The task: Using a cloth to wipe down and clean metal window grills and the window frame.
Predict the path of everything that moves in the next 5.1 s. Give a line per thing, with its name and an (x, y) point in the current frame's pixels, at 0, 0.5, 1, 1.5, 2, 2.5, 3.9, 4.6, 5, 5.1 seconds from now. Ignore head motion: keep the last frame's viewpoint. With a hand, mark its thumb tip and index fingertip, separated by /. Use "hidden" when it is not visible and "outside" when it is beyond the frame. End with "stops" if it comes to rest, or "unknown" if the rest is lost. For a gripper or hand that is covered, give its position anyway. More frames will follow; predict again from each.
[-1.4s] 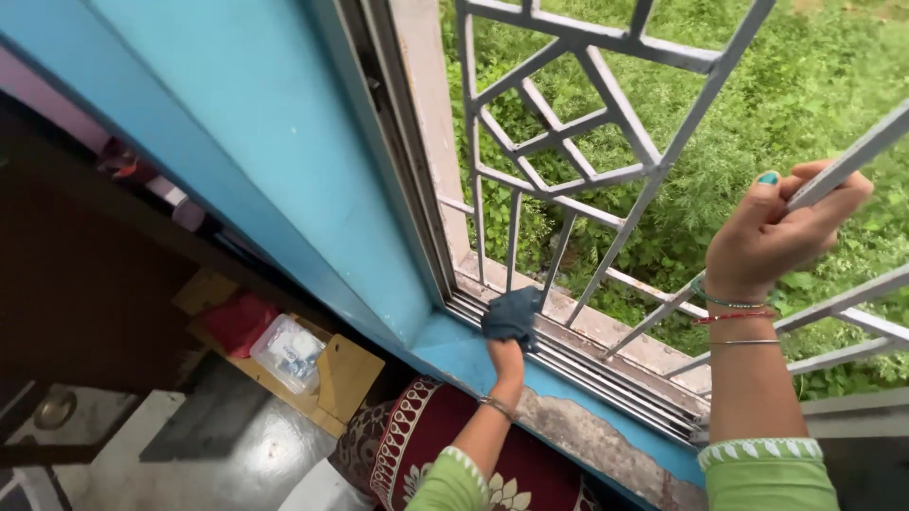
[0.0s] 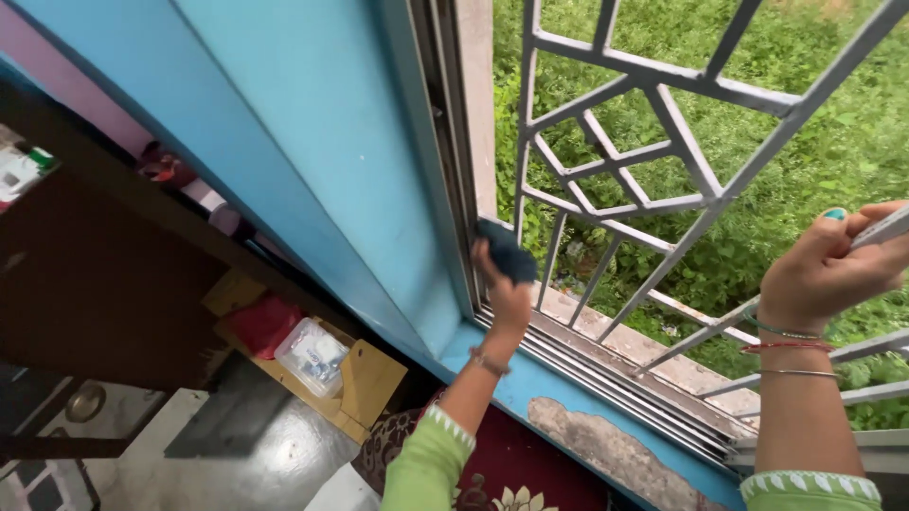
dark blue cloth: (507, 254) (510, 232) (511, 250) (506, 288) (489, 330) (464, 390) (511, 468) (500, 466) (516, 464) (524, 466)
left hand: (521, 269)/(486, 239) (512, 246)/(497, 218) (521, 252)/(502, 239) (519, 307)/(496, 281) (492, 333)/(483, 316) (443, 382)/(483, 373) (474, 436)/(476, 428) (483, 390)/(494, 401) (501, 443)/(513, 397) (506, 448)/(516, 396)
right hand: (840, 230)/(857, 218) (827, 231)/(836, 222) (845, 241)/(817, 270) (853, 236)/(834, 252) (849, 239)/(881, 216) (734, 283)/(818, 251) (565, 448)/(575, 434) (542, 486)/(533, 464) (538, 454)/(543, 422) (549, 451)/(575, 424)

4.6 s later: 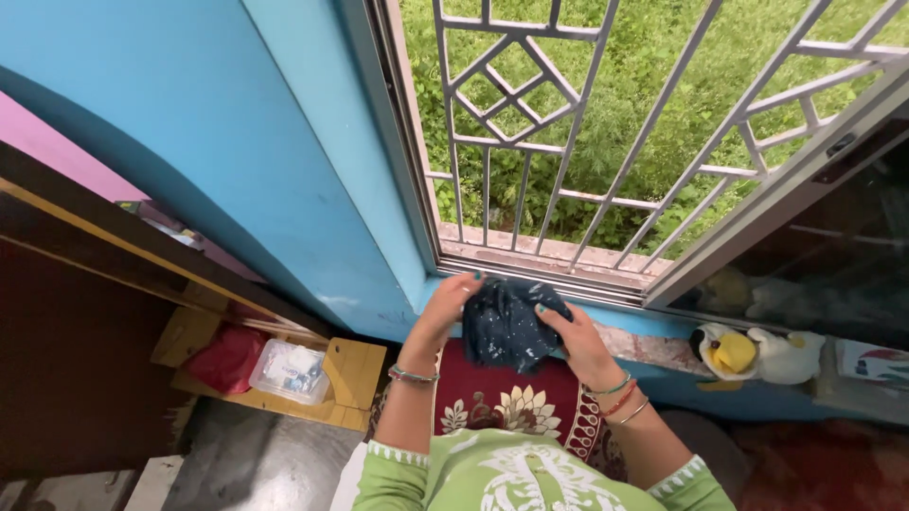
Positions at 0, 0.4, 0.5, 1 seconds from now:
dark blue cloth: (510, 322) (521, 314) (526, 312) (557, 269)
left hand: (479, 281)/(487, 291) (506, 304)/(502, 278) (511, 303)/(505, 272) (529, 249)/(533, 219)
right hand: (544, 310)/(532, 305) (534, 294)/(530, 277) (540, 292)/(550, 270) (559, 265)/(563, 234)

